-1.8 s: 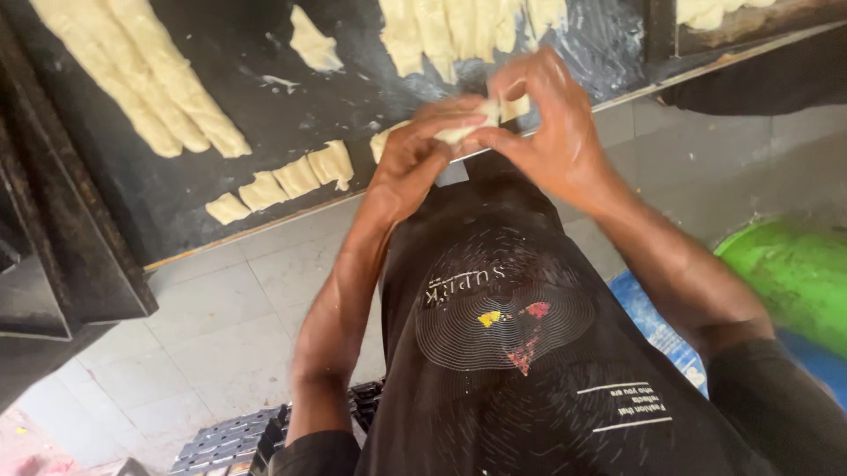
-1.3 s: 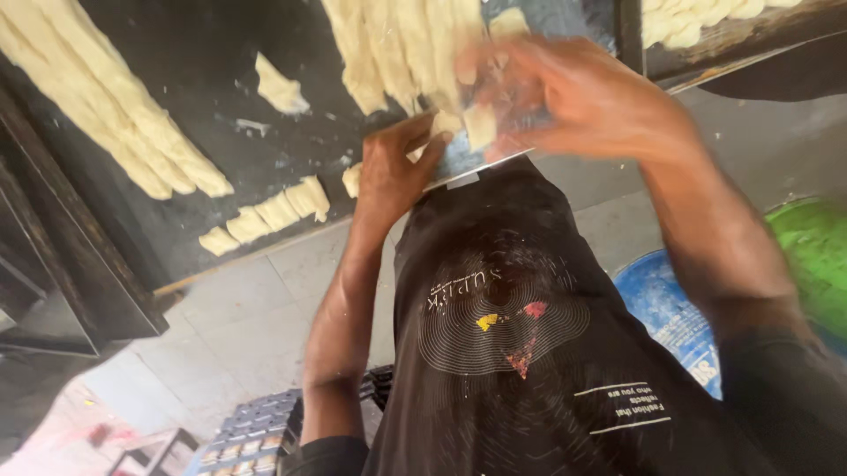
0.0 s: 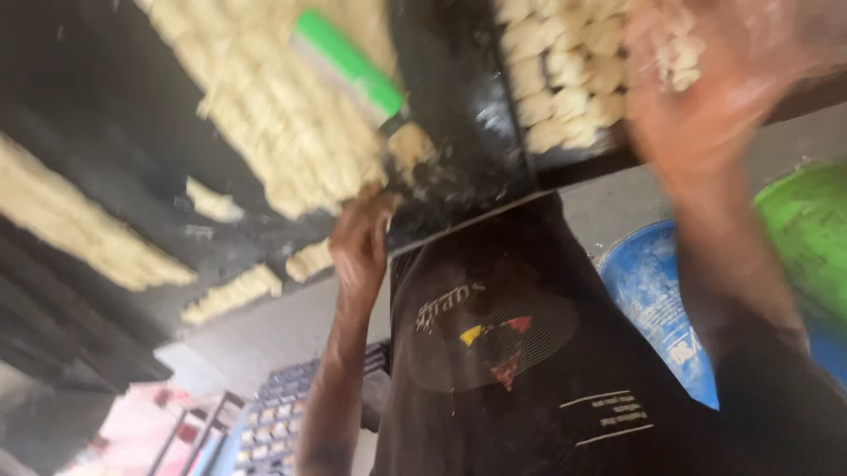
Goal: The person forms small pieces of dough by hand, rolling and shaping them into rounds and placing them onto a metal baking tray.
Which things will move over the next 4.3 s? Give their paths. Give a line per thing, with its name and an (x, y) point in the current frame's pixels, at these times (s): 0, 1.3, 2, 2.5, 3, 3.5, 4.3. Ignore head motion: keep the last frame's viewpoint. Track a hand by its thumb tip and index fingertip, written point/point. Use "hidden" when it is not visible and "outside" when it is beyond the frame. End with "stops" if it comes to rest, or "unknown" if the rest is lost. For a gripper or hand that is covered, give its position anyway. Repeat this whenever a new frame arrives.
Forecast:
small square dough piece: hidden (403, 275) (495, 233) hidden hidden hidden hidden
small square dough piece: hidden hidden hidden (402, 255) (381, 215) (396, 201) (444, 244)
left hand: (385, 205)/(390, 198) (436, 226)/(449, 187) (477, 205)/(494, 184) (366, 206)/(374, 191) (374, 231)/(375, 224) (404, 208)/(392, 179) (450, 247)/(446, 218)
right hand: (682, 8)/outside (455, 242)/(432, 228) (486, 242)/(488, 229) unknown

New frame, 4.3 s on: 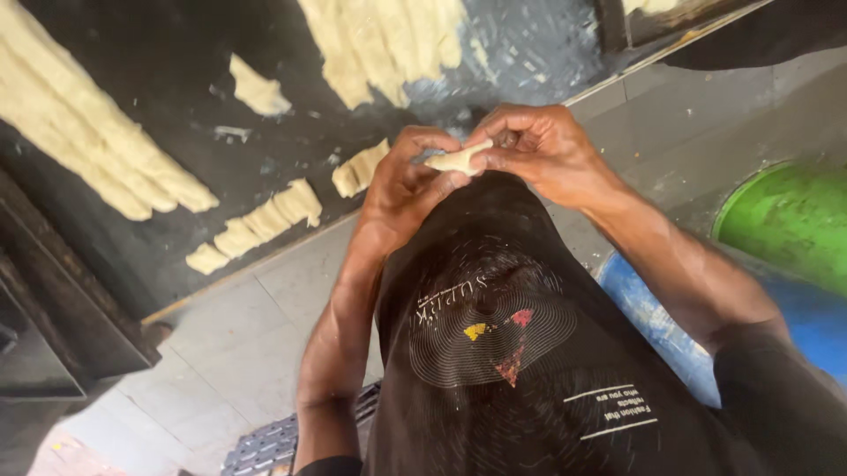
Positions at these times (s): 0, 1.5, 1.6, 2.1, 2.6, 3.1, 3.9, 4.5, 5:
small square dough piece: (298, 202) (276, 210) (241, 248) stops
small square dough piece: (372, 161) (372, 161) (372, 161) (239, 210) (311, 169) (370, 222) (472, 247) hidden hidden
small square dough piece: (348, 178) (348, 178) (348, 178) (348, 178) hidden hidden (361, 164) (448, 81) (604, 32)
pointed dough scrap: (257, 87) (257, 87) (257, 87) (247, 174) (191, 156) stops
left hand: (464, 167)/(461, 128) (275, 232)/(260, 210) (317, 216)/(286, 195) (251, 216)/(226, 194) (319, 170)/(299, 138) (377, 221)/(367, 174) (381, 167)/(369, 136) (417, 133)/(434, 107) (165, 225)/(154, 206)

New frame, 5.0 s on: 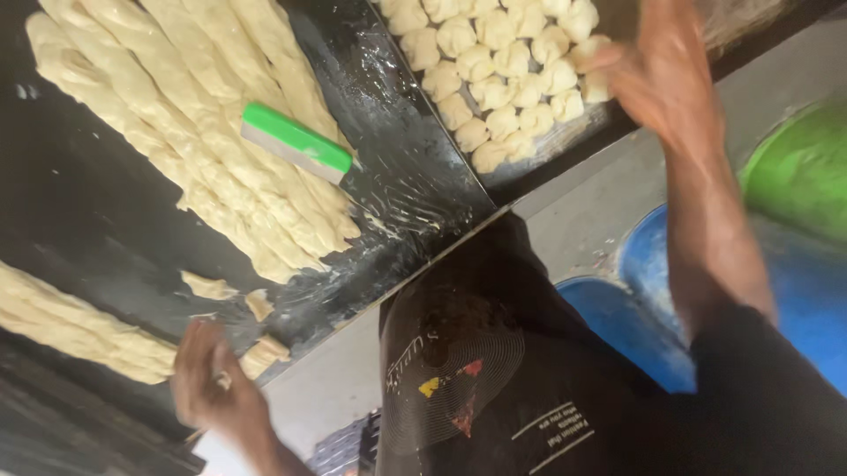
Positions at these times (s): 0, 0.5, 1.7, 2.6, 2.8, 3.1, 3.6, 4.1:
small square dough piece: (273, 352) (273, 352) (273, 352) (273, 352) (273, 352) (258, 338) (241, 321) (270, 296)
small square dough piece: (266, 354) (277, 288) (356, 308) (432, 220) (483, 165) (564, 84) hidden hidden
pointed dough scrap: (206, 286) (206, 286) (206, 286) (206, 286) (206, 286) (206, 286) (206, 286) (246, 332)
left hand: (225, 330)/(214, 315) (286, 289)/(281, 276) (365, 320)/(355, 298) (422, 228)/(433, 197) (400, 233)/(406, 207) (236, 297)/(232, 277) (259, 326)/(255, 311) (277, 300)/(266, 277)
right hand: (664, 10)/(671, 3) (321, 265)/(299, 240) (382, 303)/(360, 281) (427, 235)/(429, 217) (503, 159)/(495, 146) (598, 65)/(618, 31) (347, 107)/(343, 93) (301, 278)/(284, 276)

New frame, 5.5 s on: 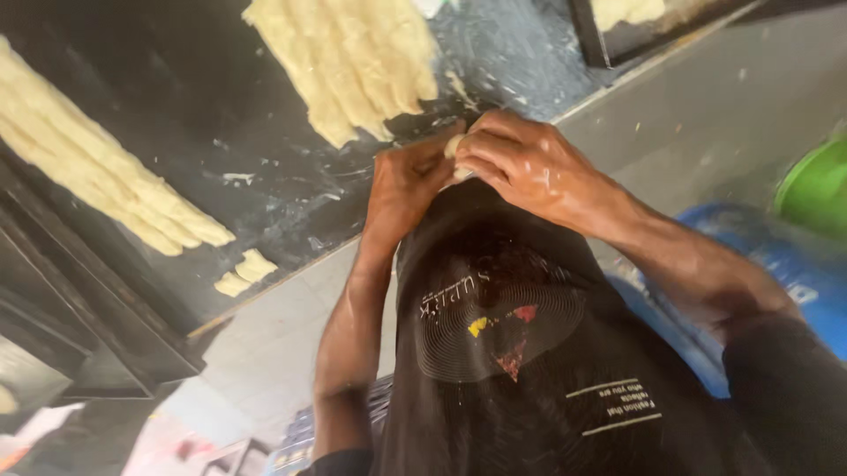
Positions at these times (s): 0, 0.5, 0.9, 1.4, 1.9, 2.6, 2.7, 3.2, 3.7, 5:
small square dough piece: (232, 284) (232, 284) (232, 284) (232, 284) (232, 284) (232, 284) (232, 284) (232, 284) hidden (326, 209)
small square dough piece: (254, 266) (254, 266) (220, 260) (179, 252) (324, 191) (381, 203) (405, 186) (472, 156) hidden hidden
small square dough piece: (458, 156) (682, 19) hidden hidden hidden hidden hidden hidden hidden hidden
left hand: (455, 164)/(456, 131) (449, 128)/(473, 103) (218, 269)/(202, 255) (186, 253)/(184, 235) (338, 193)/(330, 168) (391, 202)/(392, 173) (411, 206)/(410, 183) (461, 160)/(477, 134) (202, 191)/(180, 176) (323, 213)/(325, 188)
right hand: (462, 170)/(460, 154) (743, 24)/(738, 25) outside (369, 72)/(353, 51) (391, 46)/(404, 46) (406, 200)/(405, 183) (423, 198)/(420, 169) (473, 186)/(470, 167) outside (403, 90)/(384, 79)

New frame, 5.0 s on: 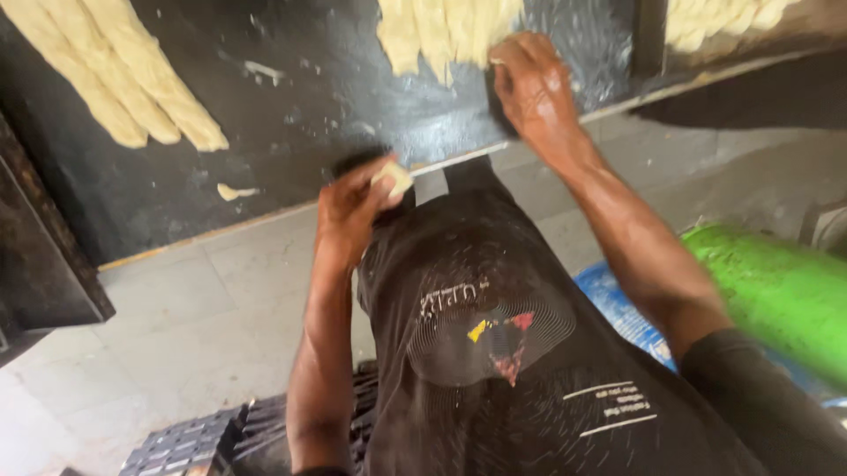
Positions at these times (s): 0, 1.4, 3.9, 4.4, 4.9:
small square dough piece: (392, 178) (535, 149) hidden hidden hidden
long dough strip: hidden hidden (428, 14) outside (238, 139)
short dough strip: hidden hidden (679, 19) outside outside
left hand: (388, 181)/(389, 159) (531, 154)/(546, 134) unknown
right hand: (503, 85)/(495, 68) (540, 177)/(542, 156) (628, 75)/outside (633, 17)/outside outside

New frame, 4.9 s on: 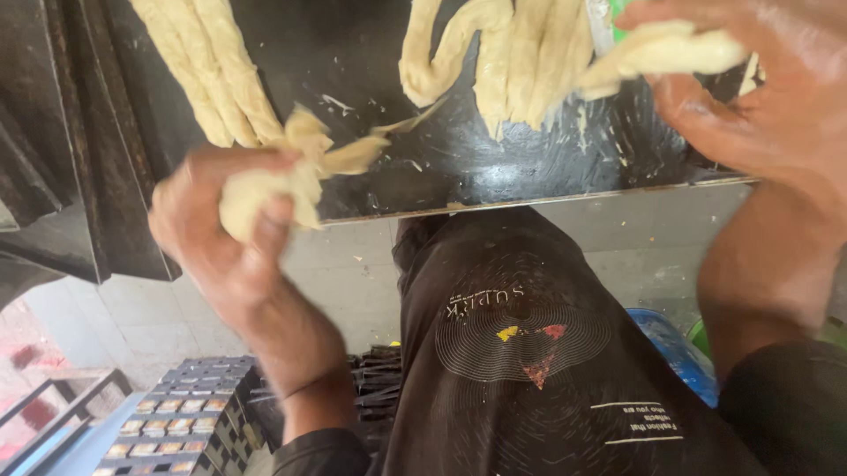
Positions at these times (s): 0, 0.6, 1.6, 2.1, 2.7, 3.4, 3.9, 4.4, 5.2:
green-handled dough scraper: (607, 21) hidden hidden hidden hidden hidden hidden (623, 39) (442, 59)
long dough strip: (285, 178) (370, 166) (389, 167) (455, 155) (539, 144) (634, 108) (617, 126) stops
short dough strip: (658, 53) (547, 165) (518, 141) (579, 138) hidden hidden hidden hidden hidden
left hand: (292, 181)/(295, 149) (449, 205)/(432, 149) (468, 158)/(468, 127) (503, 173)/(512, 134) (462, 168)/(456, 120) (440, 161)/(446, 120) (371, 185)/(364, 130) (376, 182)/(343, 130) (397, 149)/(384, 123)
right hand: (659, 69)/(647, 34) (592, 188)/(583, 186) (583, 151)/(557, 135) (626, 164)/(622, 120) (507, 213)/(542, 123) (460, 224)/(470, 119) (524, 61)/outside outside (441, 95)/(443, 65)

